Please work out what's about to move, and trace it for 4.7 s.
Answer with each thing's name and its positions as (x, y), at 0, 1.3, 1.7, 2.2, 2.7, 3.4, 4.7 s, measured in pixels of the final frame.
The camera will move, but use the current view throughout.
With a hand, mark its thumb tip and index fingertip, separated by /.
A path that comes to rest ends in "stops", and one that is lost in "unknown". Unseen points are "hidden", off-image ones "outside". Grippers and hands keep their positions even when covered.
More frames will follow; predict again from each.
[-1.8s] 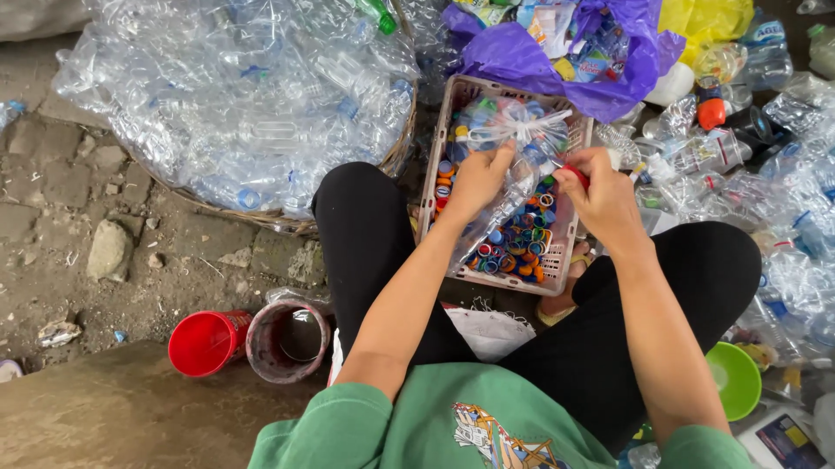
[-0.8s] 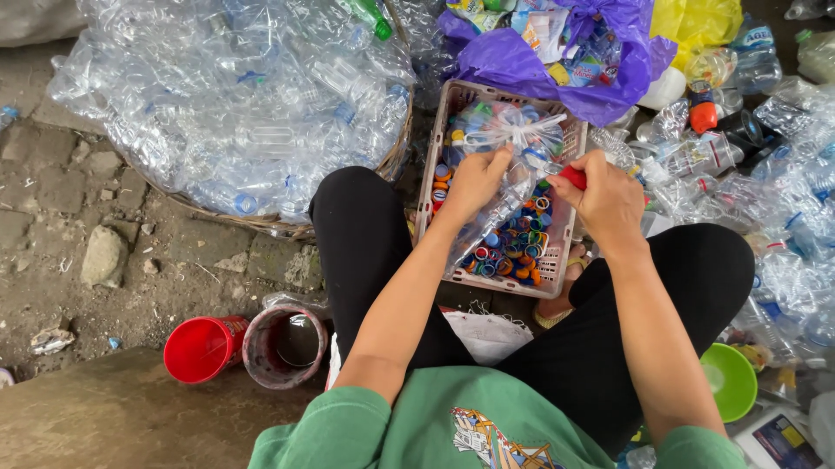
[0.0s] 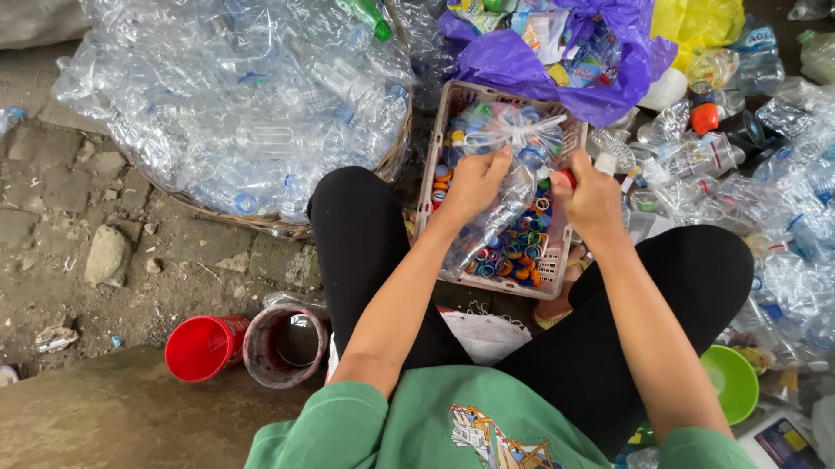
red-handled knife: (565, 177) (585, 173) (539, 194) (504, 47) (766, 167) (765, 357) (537, 188)
clear plastic bottle with blue ring: (496, 212) (504, 217) (501, 190) (436, 56) hidden hidden hidden
left hand: (509, 154)/(506, 179) (523, 171)/(520, 182) (470, 135)/(469, 153) (492, 180)/(472, 176) (494, 208)/(472, 198) (450, 226)/(425, 226) (463, 160)/(467, 163)
right hand: (547, 177)/(568, 173) (561, 194)/(578, 195) (504, 212)/(528, 194) (477, 62)/(503, 46) (733, 175)/(745, 192) (783, 326)/(768, 359) (519, 204)/(531, 166)

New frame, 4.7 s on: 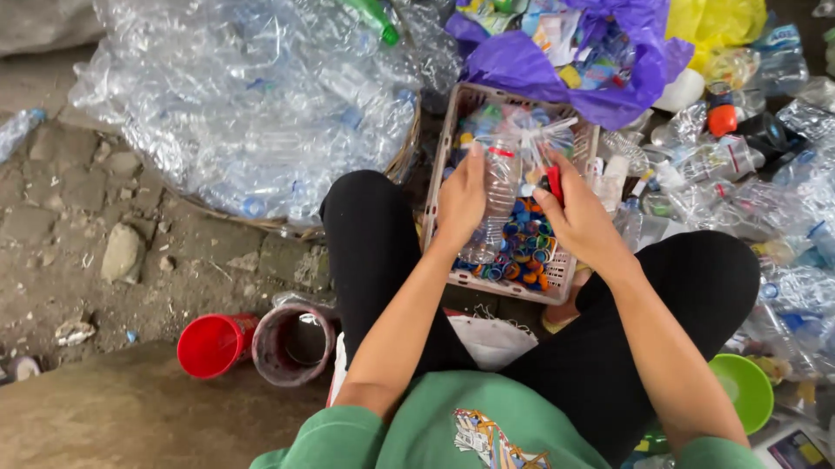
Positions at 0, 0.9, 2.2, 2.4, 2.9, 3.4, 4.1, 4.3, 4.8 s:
red-handled knife: (553, 179) (546, 197) (546, 196) (545, 196) (540, 189) (550, 178) (586, 172) (559, 188) (575, 168)
clear plastic bottle with red ring: (493, 202) (496, 212) (494, 212) (494, 211) (491, 212) (497, 216) (500, 222) stops
left hand: (480, 150)/(484, 155) (491, 167)/(491, 183) (488, 166)/(489, 184) (488, 166)/(486, 183) (487, 166)/(489, 184) (490, 169)/(506, 174) (507, 179)/(509, 194) (515, 187)/(515, 201) (504, 174)/(503, 190)
right hand: (535, 193)/(548, 156) (533, 203)/(533, 192) (531, 201)/(537, 195) (530, 202)/(536, 196) (526, 196)/(544, 187) (529, 188)/(554, 169) (551, 190)/(559, 155) (538, 213)/(528, 186) (543, 191)/(552, 181)

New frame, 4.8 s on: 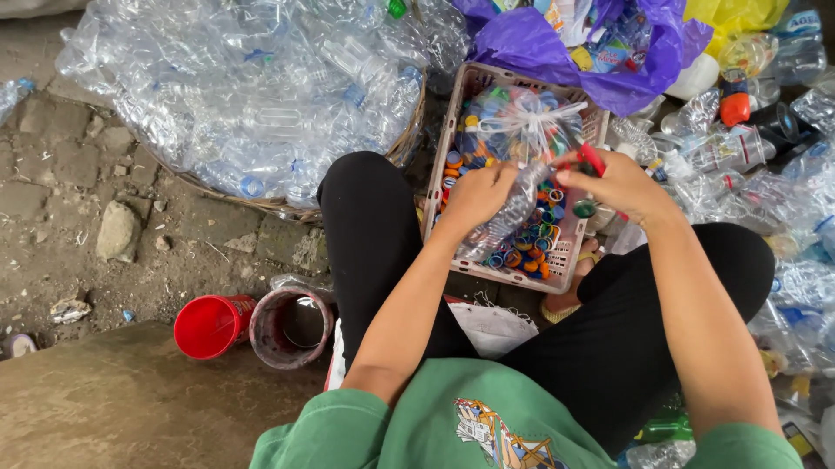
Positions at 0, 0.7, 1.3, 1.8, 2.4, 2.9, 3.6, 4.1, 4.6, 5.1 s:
red-handled knife: (591, 159) (520, 79) outside (737, 357) (729, 238) (626, 157) (554, 179) (531, 201) stops
clear plastic bottle with red ring: (506, 214) (490, 100) hidden hidden hidden hidden hidden hidden hidden hidden
crumpled clear bottle with blue ring: hidden hidden hidden (759, 312) (683, 202) (549, 228) (498, 225) (485, 227) stops
left hand: (518, 163)/(514, 179) (514, 204)/(488, 195) (507, 155)/(489, 132) (483, 228)/(463, 212) (515, 214)/(507, 180) (562, 225)/(566, 202) (494, 167)/(494, 200) (474, 163)/(480, 197) (478, 166)/(482, 198) (479, 168)/(481, 198)
right hand: (557, 182)/(566, 171) (492, 98)/(512, 98) (814, 214)/(819, 225) (727, 328)/(733, 356) (698, 237)/(719, 237) (598, 198)/(626, 144) (521, 187)/(536, 179) (520, 206)/(527, 194) (523, 203)/(531, 193) (529, 202)/(534, 216)

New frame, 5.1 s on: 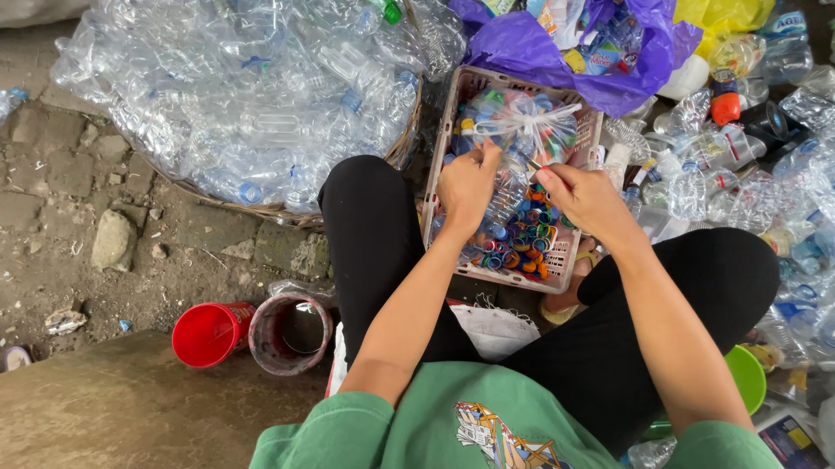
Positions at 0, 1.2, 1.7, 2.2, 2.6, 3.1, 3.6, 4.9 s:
red-handled knife: (548, 177) (555, 176) (558, 175) (571, 172) (569, 179) (574, 176) (579, 168) (580, 155)
left hand: (494, 146)/(493, 176) (493, 142)/(497, 171) (499, 147)/(502, 169) (502, 152)/(511, 169) (504, 145)/(511, 171) (506, 159)/(512, 174) stops
right hand: (542, 176)/(545, 191) (541, 179)/(553, 168) (546, 177)/(553, 177) (556, 185)/(567, 168) (556, 187)/(569, 181) (559, 187)/(575, 172) (563, 183)/(578, 163) (540, 166)/(547, 159)

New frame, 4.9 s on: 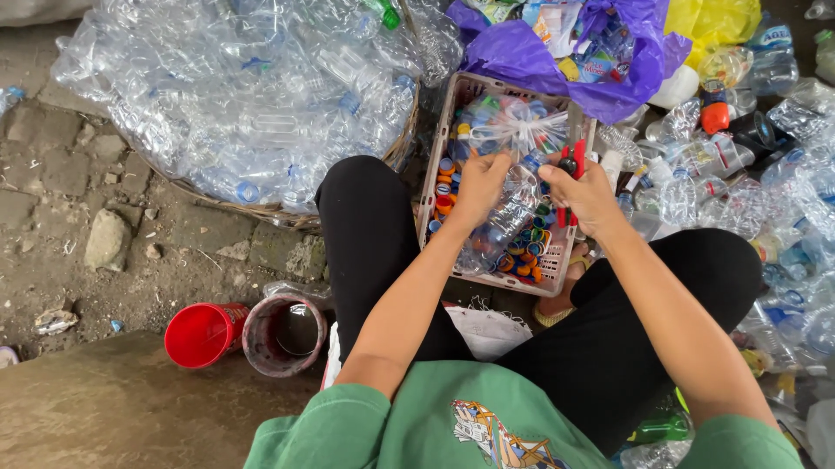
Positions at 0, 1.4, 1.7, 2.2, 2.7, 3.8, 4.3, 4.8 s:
red-handled knife: (578, 159) (518, 56) (561, 24) (752, 272) (666, 223) (568, 191) (556, 197) (562, 198)
crumpled clear bottle with blue ring: (509, 211) (473, 77) hidden hidden hidden hidden hidden hidden
small crushed clear bottle: hidden hidden hidden hidden (647, 192) (510, 209) stops
left hand: (507, 160)/(513, 176) (479, 145)/(457, 146) (481, 150)/(465, 143) (462, 167)/(455, 159) (450, 181)/(439, 176) (504, 165)/(513, 164) (512, 172)/(519, 174) (511, 176)/(510, 176)
right hand: (539, 169)/(545, 163) (489, 65)/(501, 68) (540, 46)/(555, 45) (727, 273)/(736, 282) (637, 212)/(653, 229) (550, 194)/(559, 178) (542, 203)/(558, 187) (548, 201)/(559, 200)

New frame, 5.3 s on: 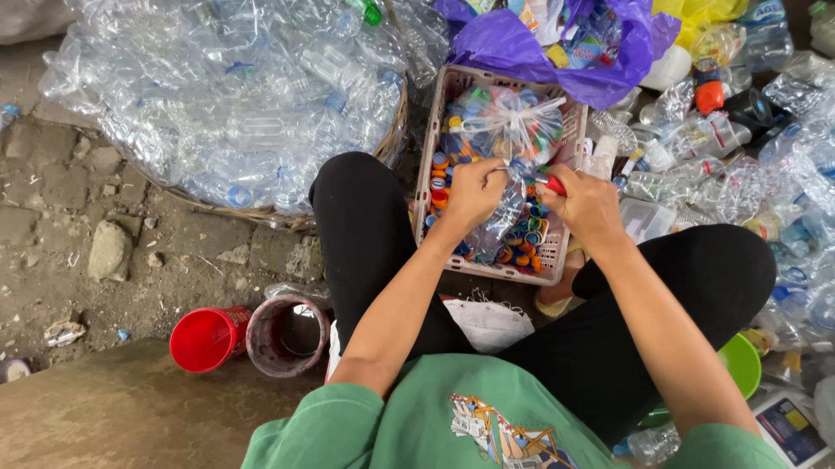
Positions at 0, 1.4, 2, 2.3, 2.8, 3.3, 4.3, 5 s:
red-handled knife: (553, 185) (548, 187) (578, 177) (576, 170) (568, 171) (579, 160) (548, 176) (552, 179)
small crushed clear bottle: (500, 212) (500, 206) (506, 206) (505, 208) (506, 208) (508, 160) (496, 190) (499, 193)
left hand: (497, 174)/(504, 183) (497, 173)/(495, 177) (498, 173)/(502, 180) (500, 174)/(507, 180) (509, 176)/(510, 172) (516, 185)/(495, 147) (523, 168)/(507, 150) (519, 182)/(509, 160)
right hand: (538, 190)/(552, 176) (533, 192)/(548, 190) (559, 173)/(554, 183) (533, 172)/(536, 170) (528, 176)/(536, 170) (566, 152)/(550, 158) (533, 183)/(550, 170) (535, 182)/(559, 181)

